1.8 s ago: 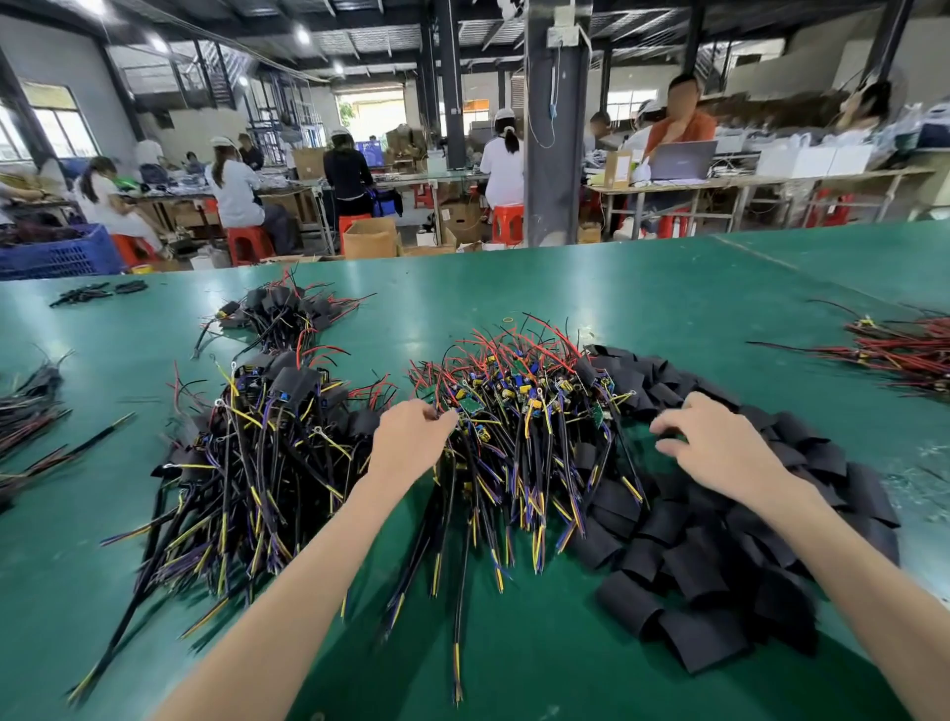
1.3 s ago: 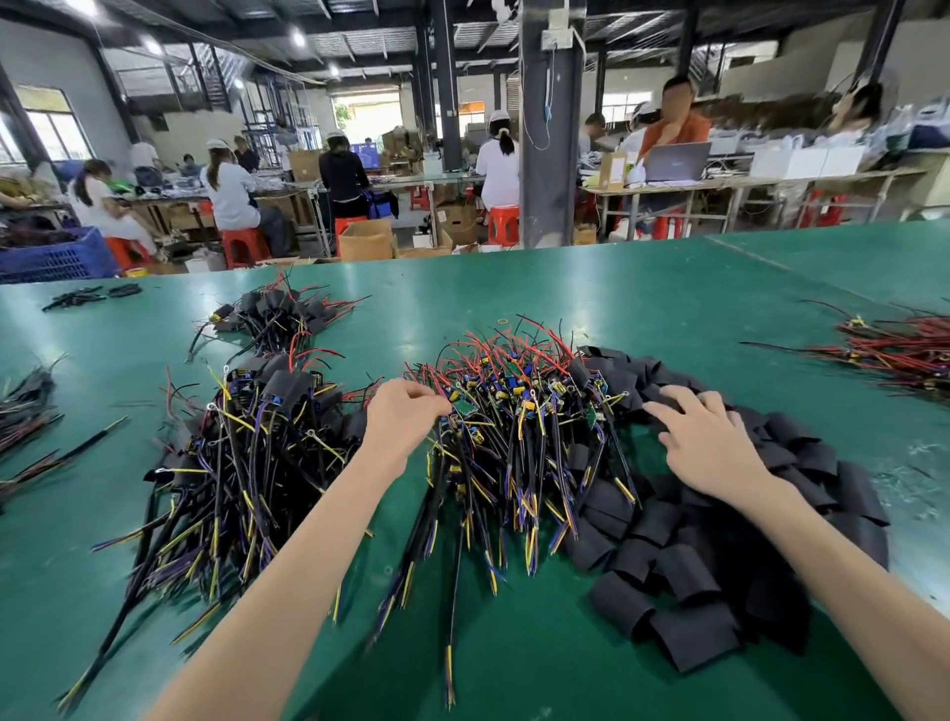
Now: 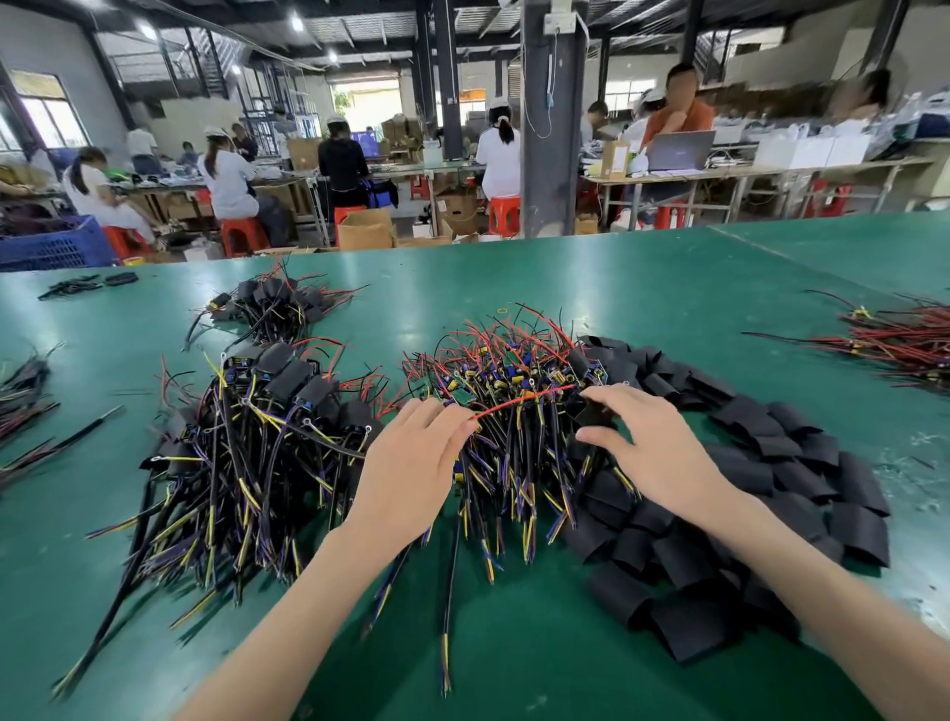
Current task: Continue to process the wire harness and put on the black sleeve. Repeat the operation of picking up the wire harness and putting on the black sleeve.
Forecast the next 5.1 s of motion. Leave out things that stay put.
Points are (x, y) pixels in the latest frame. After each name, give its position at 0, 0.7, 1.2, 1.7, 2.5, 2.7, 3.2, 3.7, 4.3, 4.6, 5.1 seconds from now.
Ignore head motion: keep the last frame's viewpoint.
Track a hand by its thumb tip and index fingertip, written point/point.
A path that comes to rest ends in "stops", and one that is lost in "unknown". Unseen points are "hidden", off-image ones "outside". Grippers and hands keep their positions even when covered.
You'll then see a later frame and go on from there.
wire harness with circuit board: (430, 433) (436, 438) (439, 433) (440, 431) (489, 464) (505, 454) (511, 447) (510, 461) (507, 459) (507, 457) (221, 330)
black sleeve: (597, 412) (591, 405) (579, 409) (587, 402) (532, 456) (547, 445) (544, 443) (541, 459) (524, 466) (523, 463) (214, 304)
left hand: (466, 418)/(459, 426) (465, 427)/(460, 430) (469, 420)/(461, 423) (466, 419)/(463, 417) (493, 478)/(510, 397) (491, 459)/(491, 442) (489, 447)/(492, 455) (491, 449)/(490, 452) (500, 459)/(493, 474) (499, 455)/(500, 452) (222, 373)/(198, 322)
right hand: (577, 431)/(581, 397) (573, 424)/(578, 384) (565, 428)/(572, 392) (568, 420)/(575, 395) (520, 473)/(516, 426) (543, 470)/(544, 427) (547, 471)/(543, 426) (530, 471)/(520, 433) (519, 481)/(508, 441) (518, 478)/(508, 435) (584, 436)/(590, 385)

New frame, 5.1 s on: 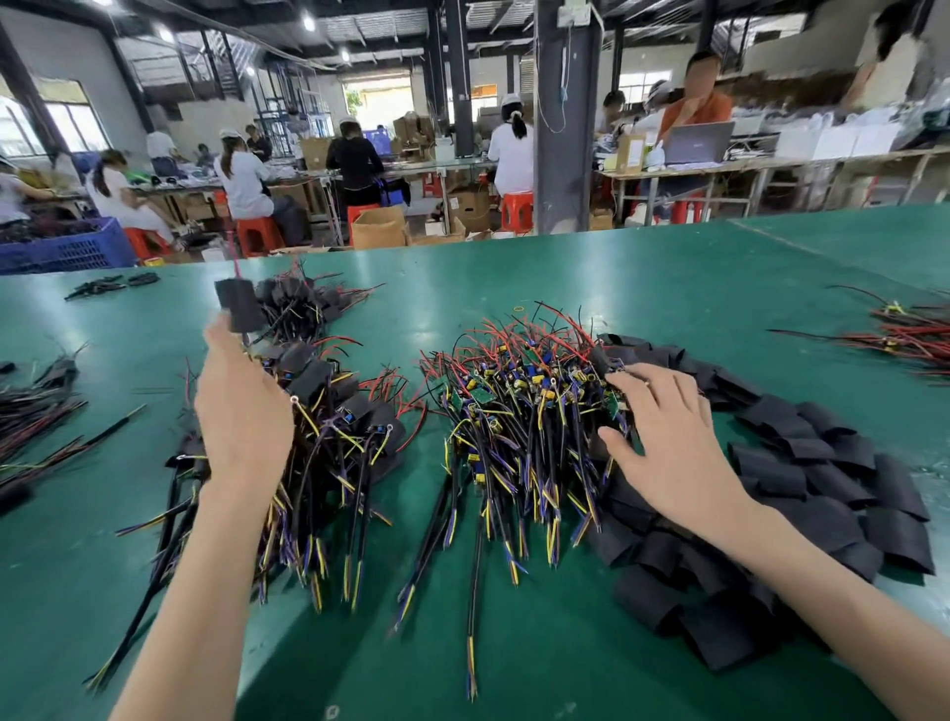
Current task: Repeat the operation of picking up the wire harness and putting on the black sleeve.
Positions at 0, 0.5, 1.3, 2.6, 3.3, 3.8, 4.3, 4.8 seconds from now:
black sleeve: (239, 305) (256, 319) (285, 343) stops
wire harness with circuit board: hidden hidden (464, 392) (443, 373) (438, 393) (448, 395) (500, 408) (535, 440)
black sleeve: hidden hidden (625, 467) (612, 423) (595, 433) (594, 430) (588, 428) (572, 444)
left hand: (246, 373)/(222, 323) (293, 392)/(286, 337) (462, 382)/(439, 408) (446, 344)/(449, 359) (416, 359)/(421, 408) (428, 365)/(452, 378) (504, 429)/(510, 399) (517, 421)/(514, 445)
right hand: (608, 436)/(613, 384) (681, 542)/(636, 481) (589, 507)/(600, 492) (592, 437)/(589, 391) (581, 454)/(573, 412) (579, 450)/(576, 408) (572, 451)/(565, 403) (564, 464)/(556, 427)

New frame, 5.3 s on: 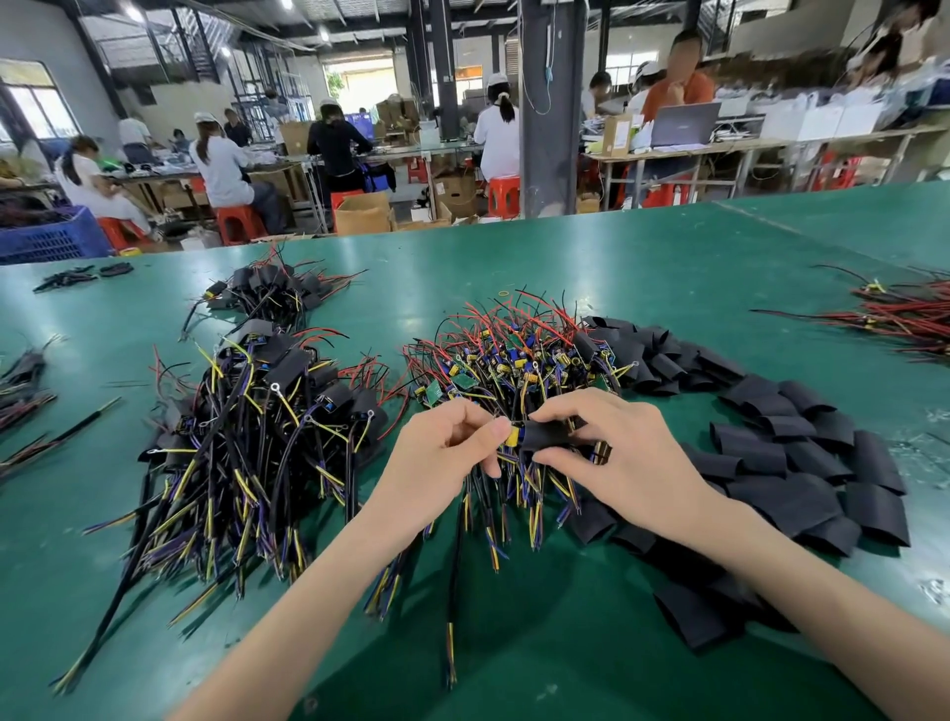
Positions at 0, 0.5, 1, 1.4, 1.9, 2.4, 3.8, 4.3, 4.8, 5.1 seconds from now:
wire harness with circuit board: (515, 436) (511, 444) (519, 447) (521, 445) (513, 441) (526, 440) (515, 443) (523, 442) (477, 398) (233, 336)
black sleeve: (545, 436) (535, 444) (538, 450) (542, 444) (536, 437) (549, 437) (537, 443) (539, 433) (494, 391) (238, 314)
left hand: (501, 418)/(498, 439) (496, 424)/(488, 455) (508, 436)/(499, 459) (507, 438)/(505, 456) (494, 443)/(496, 460) (513, 443)/(513, 465) (505, 446)/(521, 434) (502, 431)/(508, 432) (459, 395)/(462, 391) (229, 344)/(226, 304)
right hand: (535, 456)/(531, 419) (537, 456)/(541, 443) (535, 471)/(544, 452) (537, 466)/(547, 447) (529, 461)/(528, 410) (549, 439)/(569, 440) (529, 455)/(515, 439) (546, 446)/(522, 418) (549, 413)/(540, 373) (608, 386)/(605, 354)

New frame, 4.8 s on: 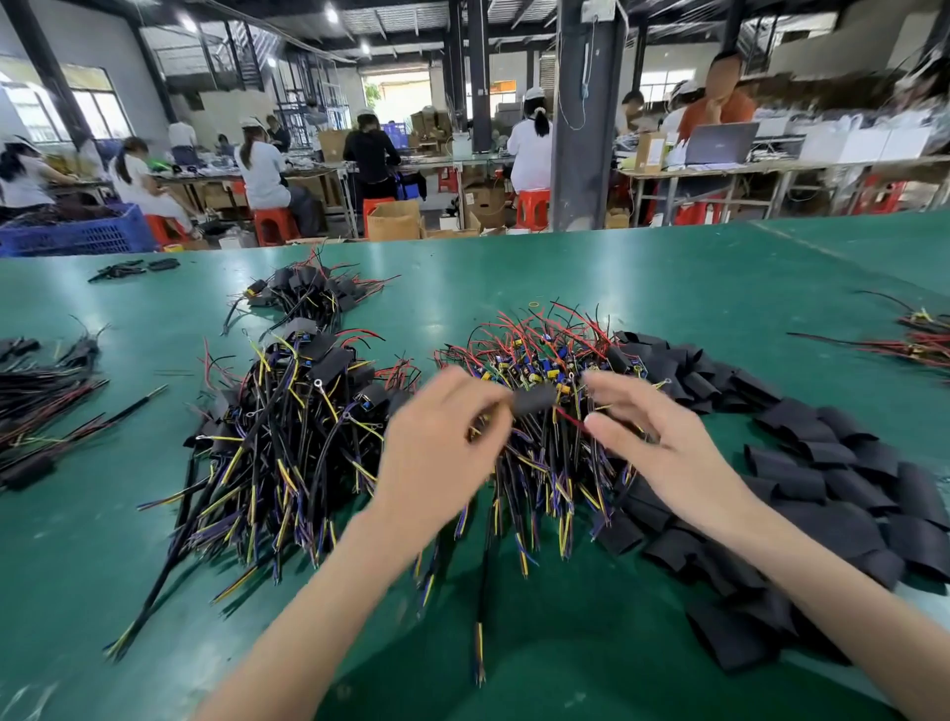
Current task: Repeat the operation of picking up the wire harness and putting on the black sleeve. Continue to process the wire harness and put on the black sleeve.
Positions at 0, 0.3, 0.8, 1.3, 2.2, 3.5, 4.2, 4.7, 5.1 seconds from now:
wire harness with circuit board: (515, 404) (283, 332) hidden hidden hidden hidden hidden hidden hidden
black sleeve: (533, 398) (289, 311) hidden hidden hidden hidden hidden hidden hidden
wire harness with circuit board: hidden hidden hidden (474, 387) (459, 178) (457, 407) (472, 424) (503, 437) (539, 457)
black sleeve: hidden hidden hidden hidden (675, 493) (631, 418) (640, 407) (587, 448) (582, 462)
left hand: (499, 400)/(501, 396) (279, 339)/(279, 301) (348, 341)/(345, 302) (472, 391)/(462, 394) (446, 203)/(485, 164) (493, 399)/(495, 400) (501, 420)/(507, 420) (495, 476)/(557, 396) (544, 458)/(563, 396)
right hand: (586, 424)/(578, 384) (643, 401)/(642, 369) (678, 427)/(654, 402) (673, 477)/(654, 454) (685, 508)/(654, 465) (624, 442)/(612, 397) (636, 428)/(618, 383) (594, 474)/(573, 423) (584, 488)/(558, 441)

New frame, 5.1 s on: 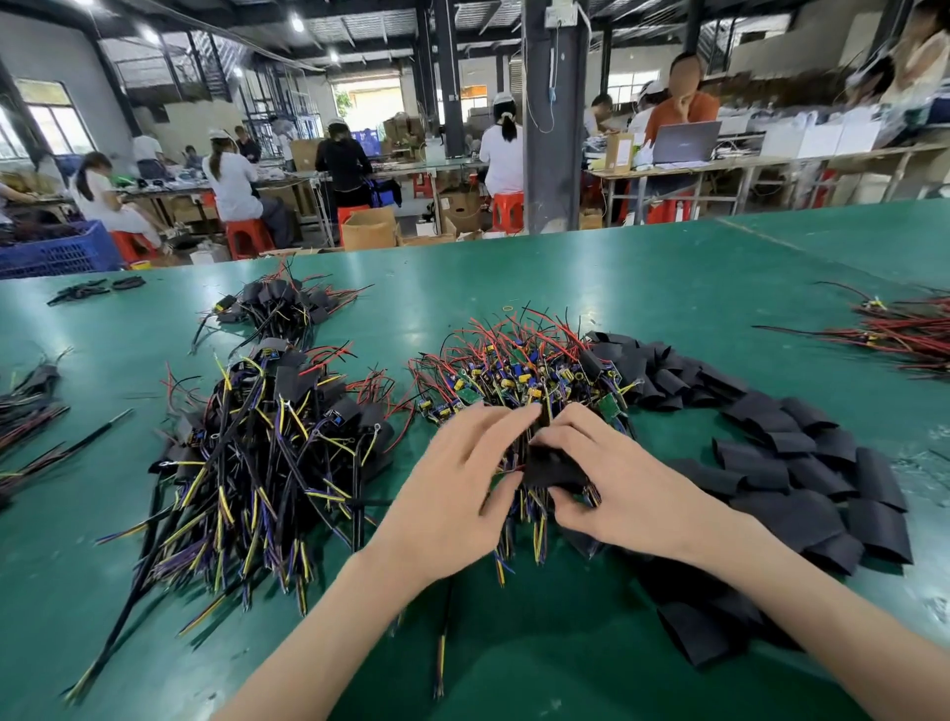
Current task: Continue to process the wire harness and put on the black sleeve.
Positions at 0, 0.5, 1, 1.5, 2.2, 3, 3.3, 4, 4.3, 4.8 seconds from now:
wire harness with circuit board: (508, 465) (502, 481) (503, 452) (506, 455) (510, 463) (515, 455) (516, 459) (517, 462) (521, 461) (526, 456)
left hand: (513, 466)/(529, 402) (499, 502)/(492, 491) (503, 462)/(497, 445) (496, 460)/(501, 442) (503, 472)/(508, 451) (497, 450)/(500, 460) (499, 454)/(504, 463) (502, 461)/(505, 469) (510, 460)/(511, 464) (517, 454)/(514, 453)
right hand: (556, 493)/(528, 447) (553, 492)/(525, 452) (552, 482)/(532, 436) (549, 483)/(528, 439) (541, 486)/(523, 444) (540, 487)/(533, 416) (532, 487)/(523, 421) (528, 495)/(522, 440) (526, 489)/(518, 440) (529, 486)/(520, 447)

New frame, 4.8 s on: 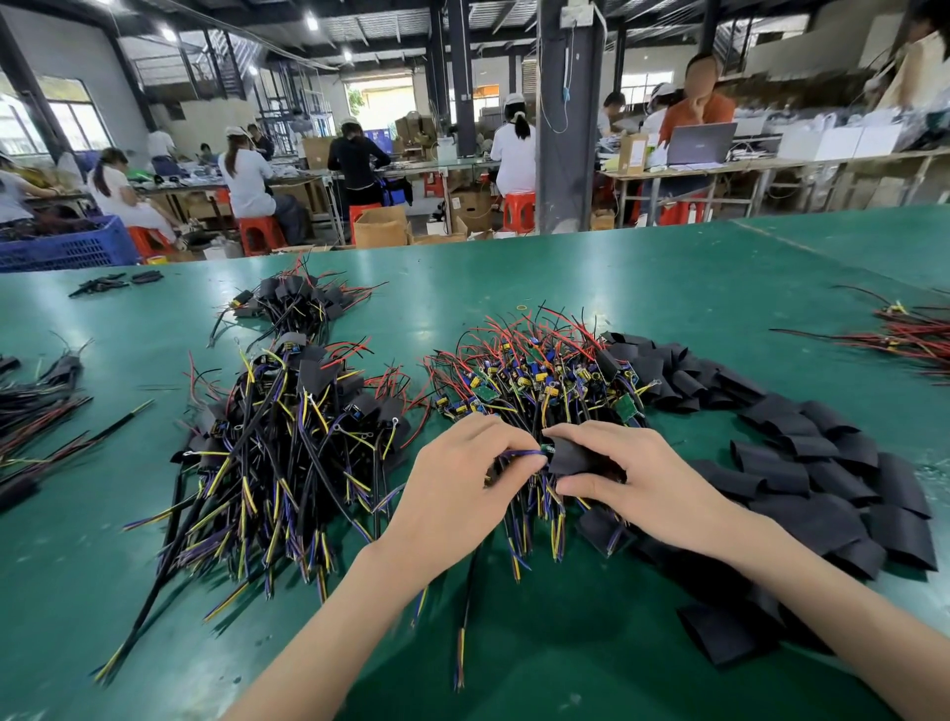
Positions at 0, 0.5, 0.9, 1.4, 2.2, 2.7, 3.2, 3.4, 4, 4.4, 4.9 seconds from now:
wire harness with circuit board: (546, 453) (546, 454) (540, 455) (522, 440) hidden hidden hidden hidden hidden hidden hidden
black sleeve: (576, 458) (576, 459) (568, 458) (546, 440) (386, 386) (305, 358) stops
wire harness with circuit board: hidden hidden hidden hidden hidden hidden hidden hidden (461, 399) (472, 322) (478, 315)
black sleeve: hidden hidden hidden hidden hidden hidden (690, 412) (684, 409) (672, 411) (668, 407) (635, 411)
left hand: (538, 450)/(534, 450) (536, 455)/(538, 453) (528, 458)/(526, 456) (505, 443)/(526, 422) (309, 372)/(312, 357) (457, 433)/(449, 425) (466, 441)/(463, 433) (483, 449)/(482, 440) (472, 401)/(459, 410) (482, 358)/(488, 341) (479, 318)/(477, 322)
right hand: (549, 483)/(540, 444) (550, 485)/(541, 441) (546, 484)/(541, 436) (557, 461)/(558, 399) (686, 487)/(662, 443) (679, 479)/(668, 446) (673, 420)/(674, 391) (668, 417)/(670, 388) (656, 421)/(655, 389) (654, 413)/(655, 381) (622, 429)/(622, 385)

